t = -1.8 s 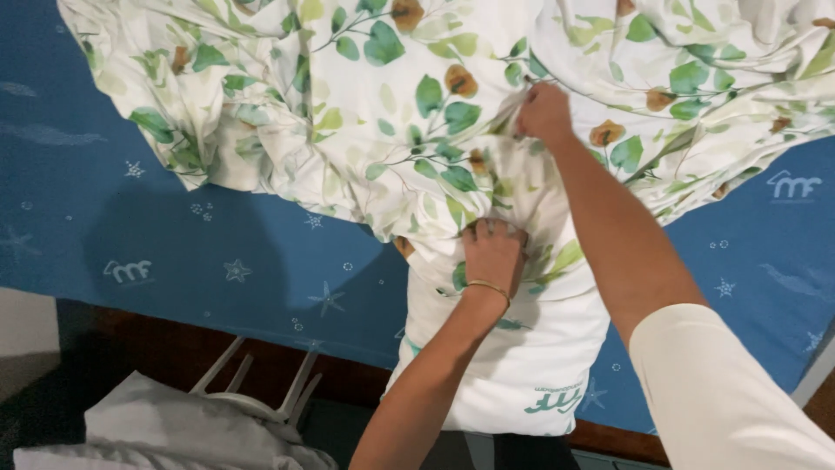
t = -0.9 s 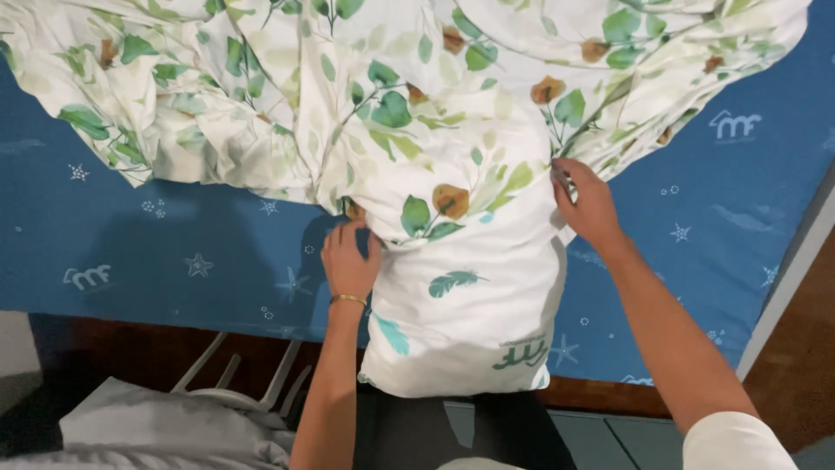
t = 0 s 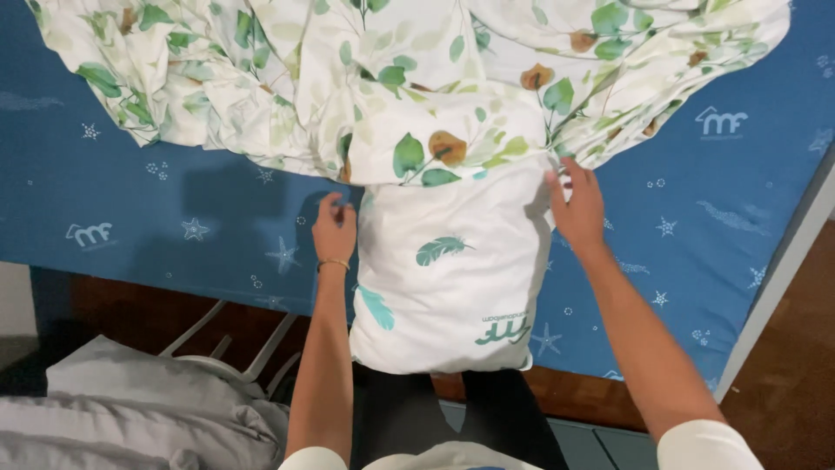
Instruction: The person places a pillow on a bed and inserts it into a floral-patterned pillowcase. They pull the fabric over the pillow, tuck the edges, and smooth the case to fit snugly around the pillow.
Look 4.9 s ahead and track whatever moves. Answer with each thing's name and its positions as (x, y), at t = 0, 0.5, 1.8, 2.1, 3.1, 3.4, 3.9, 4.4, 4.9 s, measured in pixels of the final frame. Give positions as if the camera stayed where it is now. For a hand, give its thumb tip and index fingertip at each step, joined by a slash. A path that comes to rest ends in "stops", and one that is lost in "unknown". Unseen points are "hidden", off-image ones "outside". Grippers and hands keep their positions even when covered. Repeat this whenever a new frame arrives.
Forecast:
white pillow with teal feather print: (450, 255) (451, 253) (462, 245) (471, 246) (480, 249) (477, 246) (471, 244) (472, 248) (465, 244)
leaf-patterned pillowcase: (424, 104) (421, 94) (424, 79) (437, 85) (449, 104) (438, 102) (444, 98) (443, 113) (432, 114)
left hand: (351, 207)/(345, 199) (407, 222)/(396, 217) (408, 208)/(391, 191) (397, 220)/(375, 204) (386, 190)/(368, 177) (362, 172)/(363, 175) (363, 176)/(354, 168) (348, 183)/(339, 180) (341, 194)/(338, 190)
right hand: (549, 179)/(561, 158) (499, 192)/(535, 166) (513, 198)/(525, 181) (523, 129)/(529, 120) (508, 170)/(519, 144) (528, 135)/(528, 119) (556, 146)/(564, 143) (559, 156)/(573, 140) (546, 176)/(551, 161)

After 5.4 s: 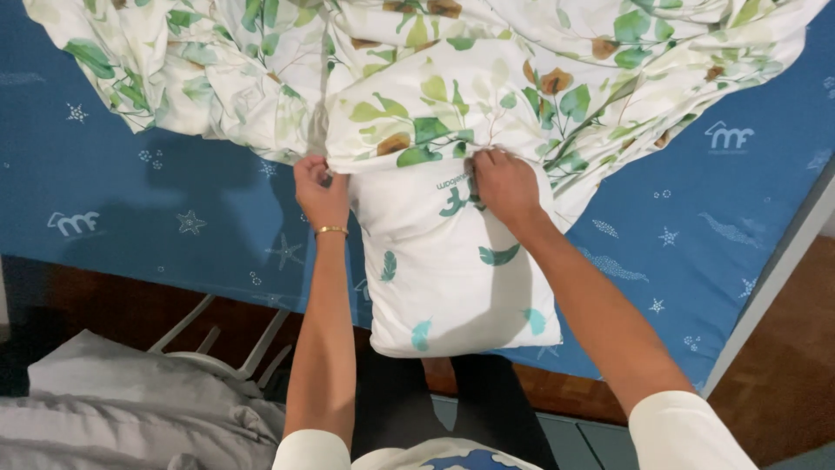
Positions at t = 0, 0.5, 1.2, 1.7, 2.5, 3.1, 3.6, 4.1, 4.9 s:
white pillow with teal feather print: (454, 232) (463, 235) (475, 226) (462, 223) (468, 225) (464, 230) (472, 212) (476, 218) (483, 251)
leaf-patterned pillowcase: (431, 94) (440, 90) (449, 76) (434, 79) (447, 80) (444, 90) (445, 73) (449, 88) (417, 47)
left hand: (342, 167)/(323, 160) (341, 187)/(335, 179) (363, 170)/(362, 160) (354, 164)/(346, 152) (358, 158)/(350, 138) (361, 147)/(351, 132) (373, 141)/(356, 123) (392, 180)/(383, 180) (519, 171)/(493, 189)
right hand: (475, 163)/(482, 157) (511, 162)/(523, 164) (409, 108)/(408, 89) (424, 90)/(413, 83) (410, 124)/(414, 102) (434, 113)/(433, 111) (437, 63)/(436, 61) (433, 156)/(448, 123) (511, 178)/(494, 157)

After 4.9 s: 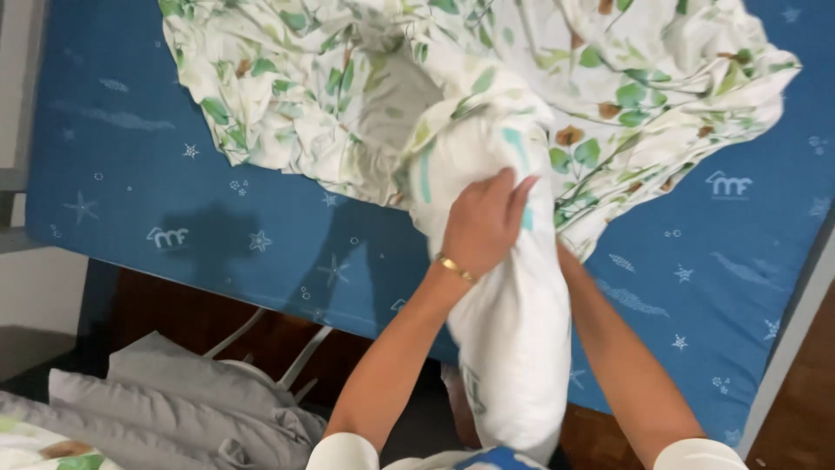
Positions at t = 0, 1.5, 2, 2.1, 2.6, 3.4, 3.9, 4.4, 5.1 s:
white pillow with teal feather print: (502, 261) (481, 240) (483, 236) (483, 237) (476, 234) (477, 240) (491, 248) (482, 235) (466, 251)
leaf-patterned pillowcase: (450, 85) (458, 121) (465, 113) (465, 114) (467, 130) (467, 132) (479, 155) (469, 144) (461, 135)
left hand: (533, 181)/(511, 198) (457, 225)/(456, 220) (480, 136)/(482, 129) (501, 145)/(503, 137) (504, 176)/(507, 172) (386, 183)/(386, 173) (437, 246)/(447, 244) (413, 213)/(411, 208) (417, 232)/(394, 226)
right hand: (530, 199)/(515, 182) (555, 110)/(559, 94) (557, 141)/(559, 138) (564, 148)/(566, 144) (561, 181)/(559, 170) (559, 190)/(563, 184) (576, 189)/(578, 186) (548, 206)/(553, 205) (537, 252)/(541, 245)

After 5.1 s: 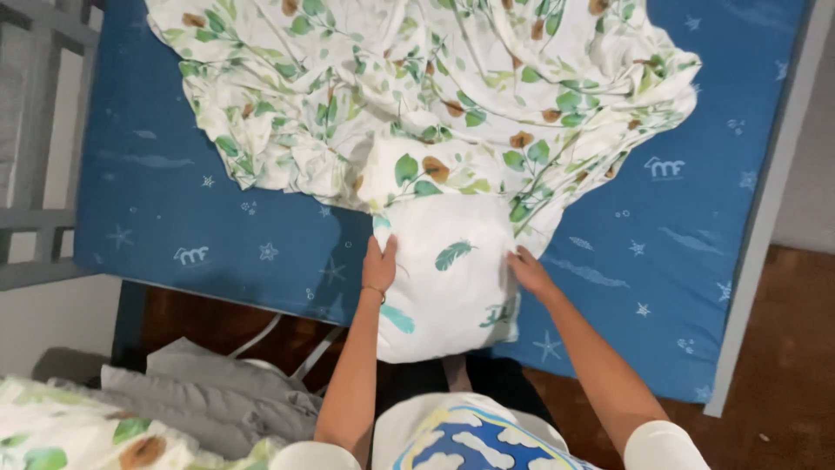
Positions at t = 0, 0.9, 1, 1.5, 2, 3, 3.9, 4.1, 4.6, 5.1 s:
white pillow with teal feather print: (444, 255) (433, 279) (432, 281) (437, 270) (435, 246) (437, 260) (452, 265) (453, 267) (458, 256) (458, 265)
leaf-patterned pillowcase: (428, 157) (423, 144) (426, 146) (433, 140) (434, 129) (442, 134) (453, 140) (454, 159) (456, 144) (454, 153)
left hand: (396, 237)/(379, 237) (458, 239)/(443, 236) (461, 241)/(446, 237) (466, 243)/(453, 238) (417, 187)/(414, 175) (421, 200)/(416, 196) (437, 196)/(441, 189) (449, 223)/(450, 217) (453, 217)/(455, 207) (462, 229)/(465, 221)
right hand: (506, 251)/(512, 247) (479, 258)/(479, 248) (481, 251)/(480, 237) (469, 204)/(466, 188) (458, 206)/(455, 198) (451, 230)/(476, 217) (458, 233)/(467, 230) (464, 240)/(473, 232) (471, 232)/(473, 220) (485, 219)/(486, 215)

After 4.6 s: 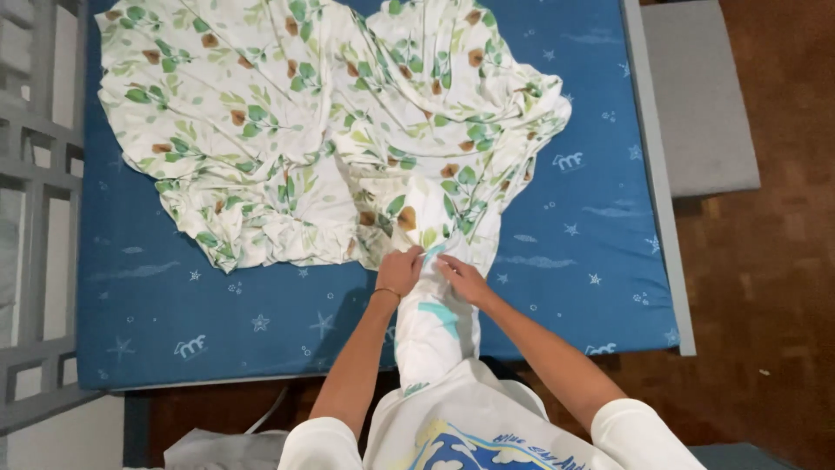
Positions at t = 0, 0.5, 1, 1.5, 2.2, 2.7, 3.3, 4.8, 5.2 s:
white pillow with teal feather print: (434, 294) (437, 302) (439, 309) (438, 303) (447, 297) (453, 293) (453, 299) (460, 310) (457, 303)
leaf-patterned pillowcase: (407, 202) (406, 209) (413, 224) (414, 222) (419, 213) (433, 208) (438, 205) (436, 220) (441, 209)
left hand: (422, 262)/(421, 254) (431, 269)/(432, 262) (433, 282)/(435, 277) (429, 271)/(428, 267) (446, 265)/(447, 259) (448, 281)/(444, 282) (442, 251)/(434, 230) (451, 280)/(429, 286) (445, 282)/(439, 290)
right hand: (437, 268)/(438, 259) (448, 256)/(448, 252) (457, 270)/(454, 266) (439, 285)/(450, 273) (466, 279)/(463, 265) (473, 275)/(478, 266) (481, 279)/(484, 272) (471, 271)/(472, 260) (473, 259)/(475, 248)

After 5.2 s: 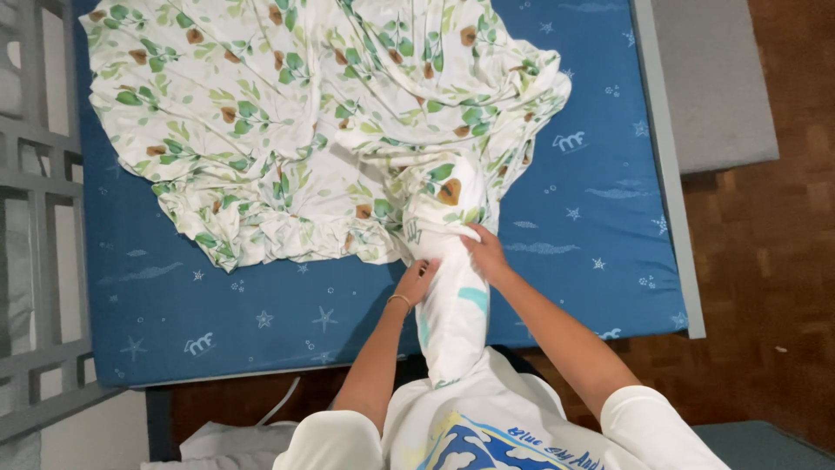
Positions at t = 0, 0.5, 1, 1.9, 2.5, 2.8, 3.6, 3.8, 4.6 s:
white pillow with teal feather print: (451, 281) (448, 276) (438, 291) (444, 307) (441, 305) (442, 305) (438, 319) stops
leaf-patterned pillowcase: (431, 185) (461, 172) (433, 174) (439, 200) (438, 217) (434, 217) (430, 229) (436, 230) (437, 238)
left hand: (438, 260)/(433, 267) (429, 271)/(425, 274) (462, 268)/(461, 267) (470, 296)/(469, 295) (409, 250)/(410, 236) (408, 243)/(406, 241) (404, 245)/(403, 244) (402, 252)/(398, 250) (392, 303)/(377, 311)
right hand: (465, 235)/(467, 224) (481, 236)/(486, 230) (482, 229)/(492, 222) (483, 245)/(485, 242) (463, 268)/(458, 266) (463, 274)/(458, 270) (464, 285)/(459, 282) (469, 285)/(468, 282) (478, 294)/(480, 284)

